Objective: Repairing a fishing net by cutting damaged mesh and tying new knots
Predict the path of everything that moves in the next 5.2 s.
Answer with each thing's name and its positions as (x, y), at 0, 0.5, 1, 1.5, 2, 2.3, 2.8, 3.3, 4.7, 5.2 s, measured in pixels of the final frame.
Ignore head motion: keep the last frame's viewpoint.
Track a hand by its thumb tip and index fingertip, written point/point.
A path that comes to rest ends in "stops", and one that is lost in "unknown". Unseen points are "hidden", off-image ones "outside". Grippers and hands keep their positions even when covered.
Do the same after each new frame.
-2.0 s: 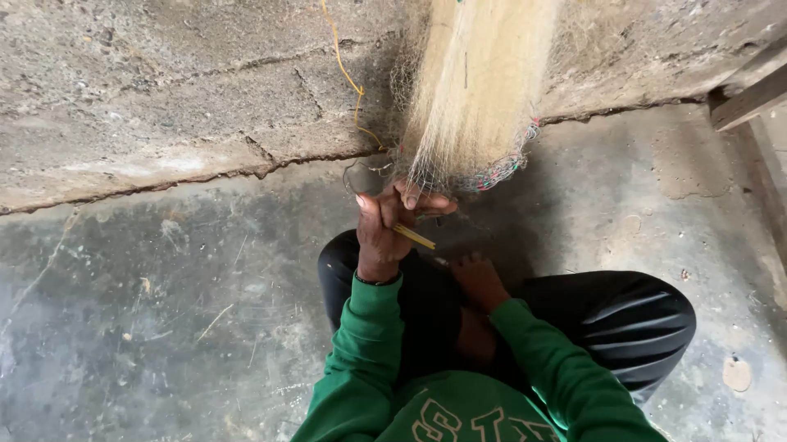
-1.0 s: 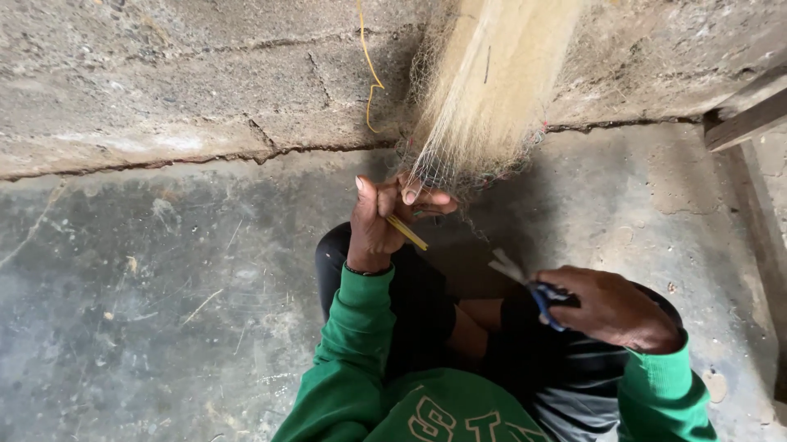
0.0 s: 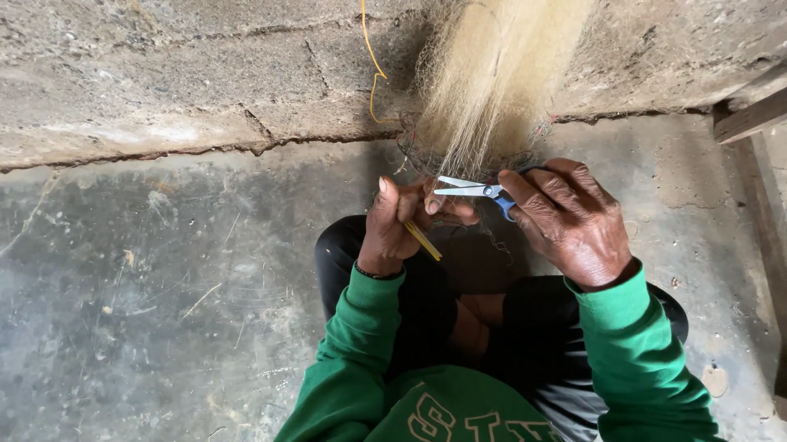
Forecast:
pale nylon fishing net: (489, 92) (490, 92) (490, 91) (488, 95) (490, 98) (489, 98) (490, 97) (491, 98) (489, 106) (487, 110)
blue-handled scissors: (494, 192) (497, 190) (515, 198) (512, 202) (516, 207) (506, 210) (507, 201) (508, 202) (539, 171) (588, 199)
small yellow netting stick: (423, 241) (423, 241) (420, 240) (420, 243) (418, 242) (420, 247) (432, 240) (436, 251) stops
left hand: (384, 182)/(398, 224) (386, 180)/(400, 223) (376, 179)/(397, 220) (375, 187)/(397, 229) (374, 188)/(394, 229) (376, 189)/(393, 231) (376, 193)/(400, 239) (369, 194)/(400, 242) (363, 187)/(404, 219) (354, 193)/(403, 219)
right hand: (511, 200)/(502, 177) (519, 195)/(504, 175) (526, 209)/(526, 186) (526, 212)/(524, 192) (531, 219)/(527, 199) (518, 219)/(517, 199) (515, 209)/(519, 191) (520, 209)/(518, 191) (541, 210)/(519, 174) (592, 240)/(566, 200)

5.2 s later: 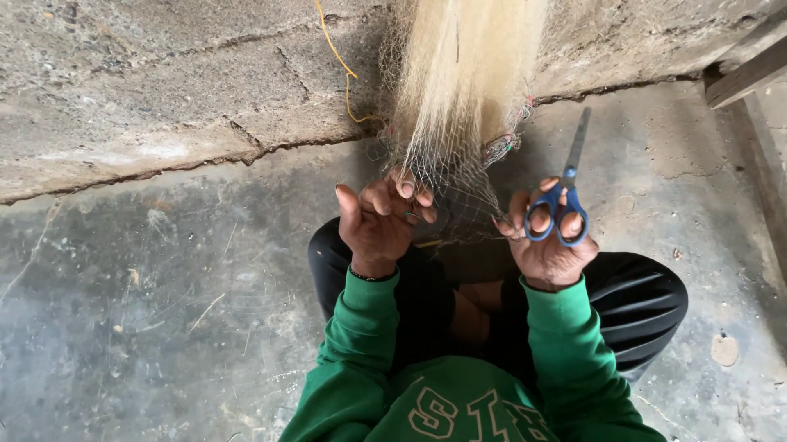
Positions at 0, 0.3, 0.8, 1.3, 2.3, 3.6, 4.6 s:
pale nylon fishing net: (457, 98) (459, 96) (471, 94) (479, 89) (471, 122) (473, 97) (481, 106)
blue-handled scissors: (568, 178) (584, 198) (551, 213) (466, 243) (475, 256) stops
left hand: (336, 193)/(386, 215) (337, 210)/(385, 218) (375, 223)/(382, 206) (326, 228)/(353, 212) (345, 245)/(379, 240) (406, 198)/(420, 192) (373, 287)/(398, 295)
right hand: (576, 218)/(547, 181) (586, 240)/(563, 200) (539, 253)/(530, 209) (467, 259)/(465, 239) outside (466, 258)/(466, 249) (482, 192)/(427, 213)

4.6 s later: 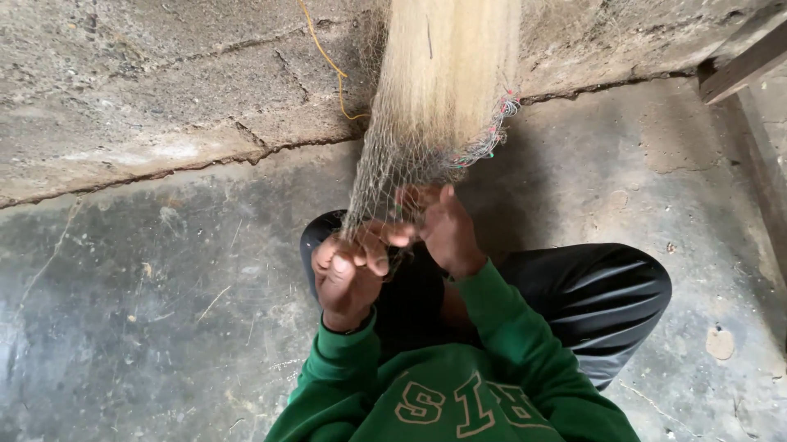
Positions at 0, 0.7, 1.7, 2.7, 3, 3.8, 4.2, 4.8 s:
left hand: (341, 259)/(366, 268) (345, 213)/(358, 209) (399, 216)/(426, 211) (340, 229)/(370, 230) (346, 250)/(355, 223) (349, 219)/(345, 208) (347, 223)/(345, 219) (342, 214)/(346, 197)
right hand: (452, 179)/(402, 198) (558, 203)/(542, 199) (475, 234)/(456, 237) (486, 205)/(415, 189) (513, 196)/(465, 178) (516, 221)/(513, 220) (515, 214)/(505, 202) (525, 226)/(508, 227)

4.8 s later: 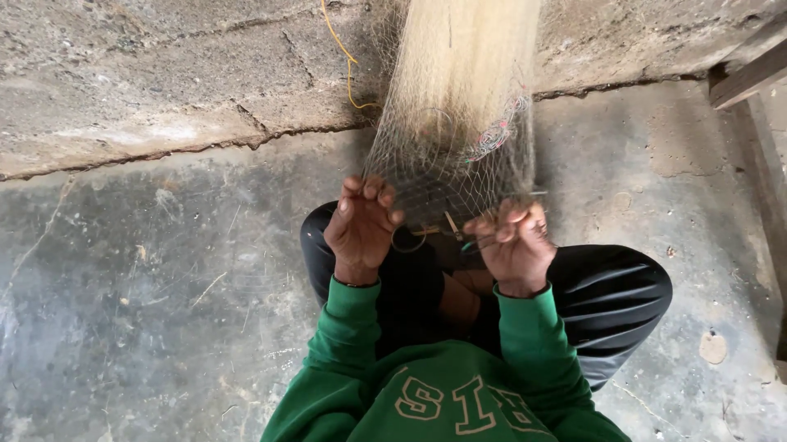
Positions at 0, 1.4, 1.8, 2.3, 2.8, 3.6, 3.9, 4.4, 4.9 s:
pale nylon fishing net: (460, 88) (466, 99) (456, 105) (456, 110) (454, 110) (453, 108) (464, 93) (472, 90) (467, 85)
left hand: (347, 203)/(352, 185) (364, 236)/(388, 242) (346, 224)/(368, 225) (347, 209)/(365, 207) (365, 203)/(381, 205) (336, 191)/(353, 192) (390, 226)/(441, 221) (361, 243)/(388, 240) (355, 284)/(376, 290)
right hand: (533, 222)/(516, 222) (471, 217)/(428, 238) (536, 190)/(515, 190) (529, 215)/(522, 214) (524, 227)/(521, 221) (518, 228)/(518, 224) (435, 249)/(437, 250) (406, 260)/(401, 253) (467, 166)/(416, 174)

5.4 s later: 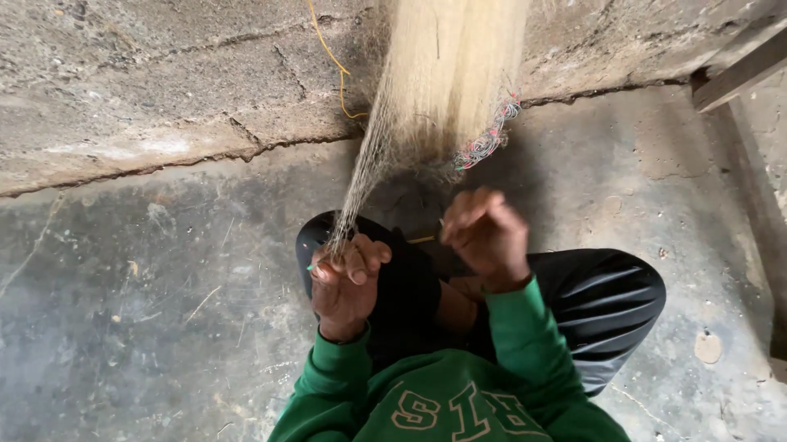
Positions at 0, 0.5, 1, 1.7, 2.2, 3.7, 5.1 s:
pale nylon fishing net: (445, 88) (447, 84) (452, 89) (457, 90) (456, 90) (453, 106) (452, 98)
left hand: (323, 269)/(340, 272) (328, 288)/(349, 294) (363, 195)/(387, 200) (378, 235)/(397, 228) (337, 249)/(360, 240) (418, 226)/(441, 218) (339, 222)/(355, 222)
right hand: (499, 197)/(478, 215) (465, 138)/(434, 139) (515, 234)/(510, 233) (453, 241)/(449, 228) (458, 199)/(409, 202) (465, 243)/(468, 212) (552, 206)/(507, 195)

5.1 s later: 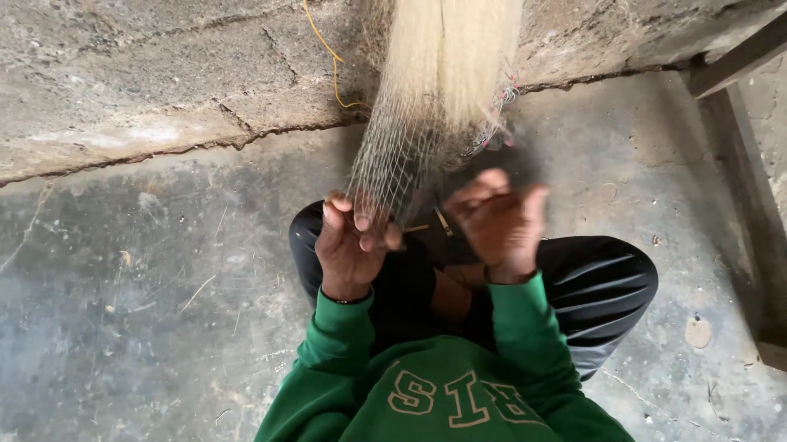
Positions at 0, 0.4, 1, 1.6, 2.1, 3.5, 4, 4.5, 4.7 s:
pale nylon fishing net: (443, 79) (441, 76) (451, 77) (438, 81) (429, 69) (451, 56) (450, 22) (446, 17) (443, 24)
left hand: (329, 208)/(344, 208) (321, 226)/(337, 226) (372, 212)/(405, 209) (376, 253)/(390, 240) (283, 263)/(308, 252) (433, 161)/(442, 133) (379, 133)/(391, 134) (385, 115)/(400, 113) (398, 125)/(409, 118)
right hand: (544, 191)/(499, 180) (531, 126)/(500, 116) (422, 216)/(420, 212) (410, 256)/(407, 246) (525, 124)/(541, 93) (566, 178)/(586, 145) (603, 143)/(599, 112) (556, 136)/(546, 116) (543, 148)/(523, 128)

